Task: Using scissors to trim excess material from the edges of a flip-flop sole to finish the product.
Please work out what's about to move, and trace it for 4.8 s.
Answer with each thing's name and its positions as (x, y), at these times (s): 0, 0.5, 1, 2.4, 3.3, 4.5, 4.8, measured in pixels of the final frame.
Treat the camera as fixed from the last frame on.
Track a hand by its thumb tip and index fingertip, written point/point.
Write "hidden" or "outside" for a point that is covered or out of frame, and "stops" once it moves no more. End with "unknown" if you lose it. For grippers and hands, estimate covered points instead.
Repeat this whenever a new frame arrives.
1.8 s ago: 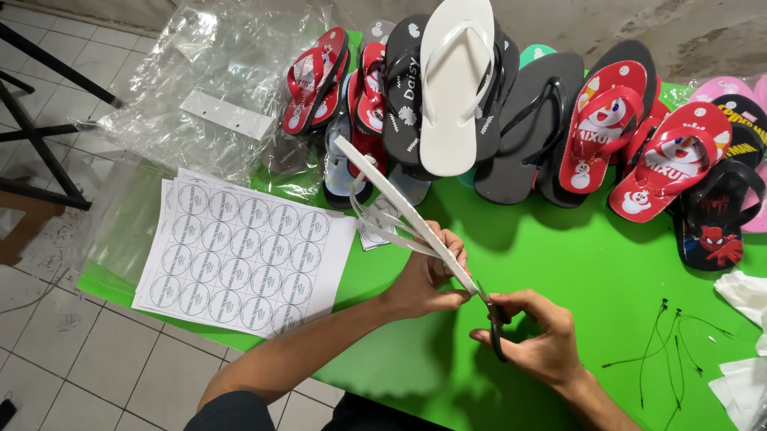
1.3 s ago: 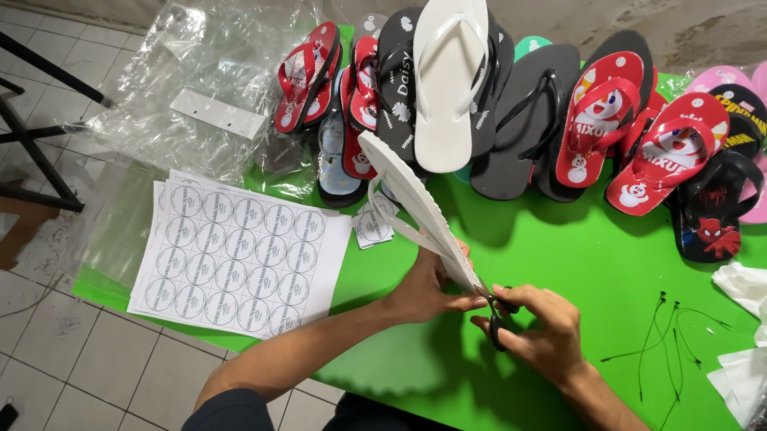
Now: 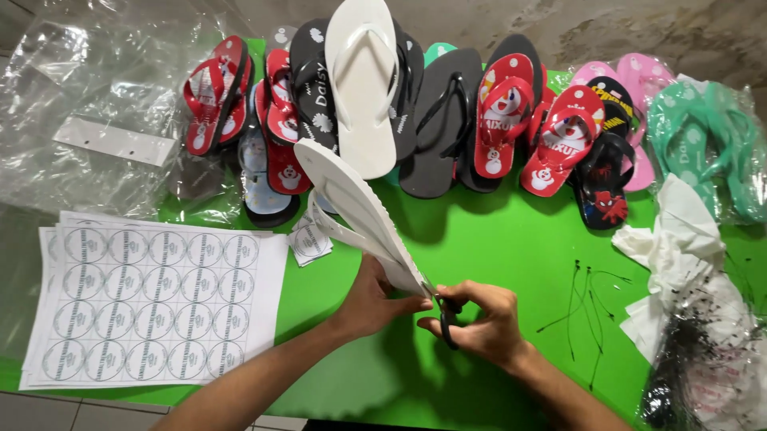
left hand: (433, 304)/(425, 291) (428, 304)/(409, 280) (428, 308)/(411, 275) (430, 302)/(413, 269) (434, 303)/(420, 271) (436, 297)/(431, 285) (435, 298)/(432, 285)
right hand: (423, 326)/(441, 295) (429, 314)/(444, 294) (428, 309)/(439, 297) (421, 318)/(436, 294) (422, 319)/(439, 294) (428, 322)/(448, 297) (424, 327)/(442, 291)

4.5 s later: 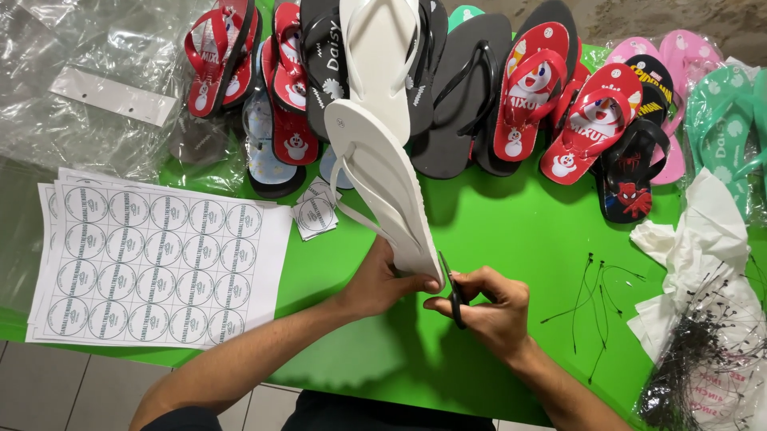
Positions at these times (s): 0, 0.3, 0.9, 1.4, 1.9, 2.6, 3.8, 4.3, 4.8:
left hand: (443, 285)/(438, 272) (442, 286)/(439, 272) (441, 282)/(435, 263) (443, 286)/(440, 270) (444, 284)/(442, 271) (433, 282)/(422, 248) (440, 283)/(430, 254) (437, 281)/(423, 246) (437, 286)/(423, 245)

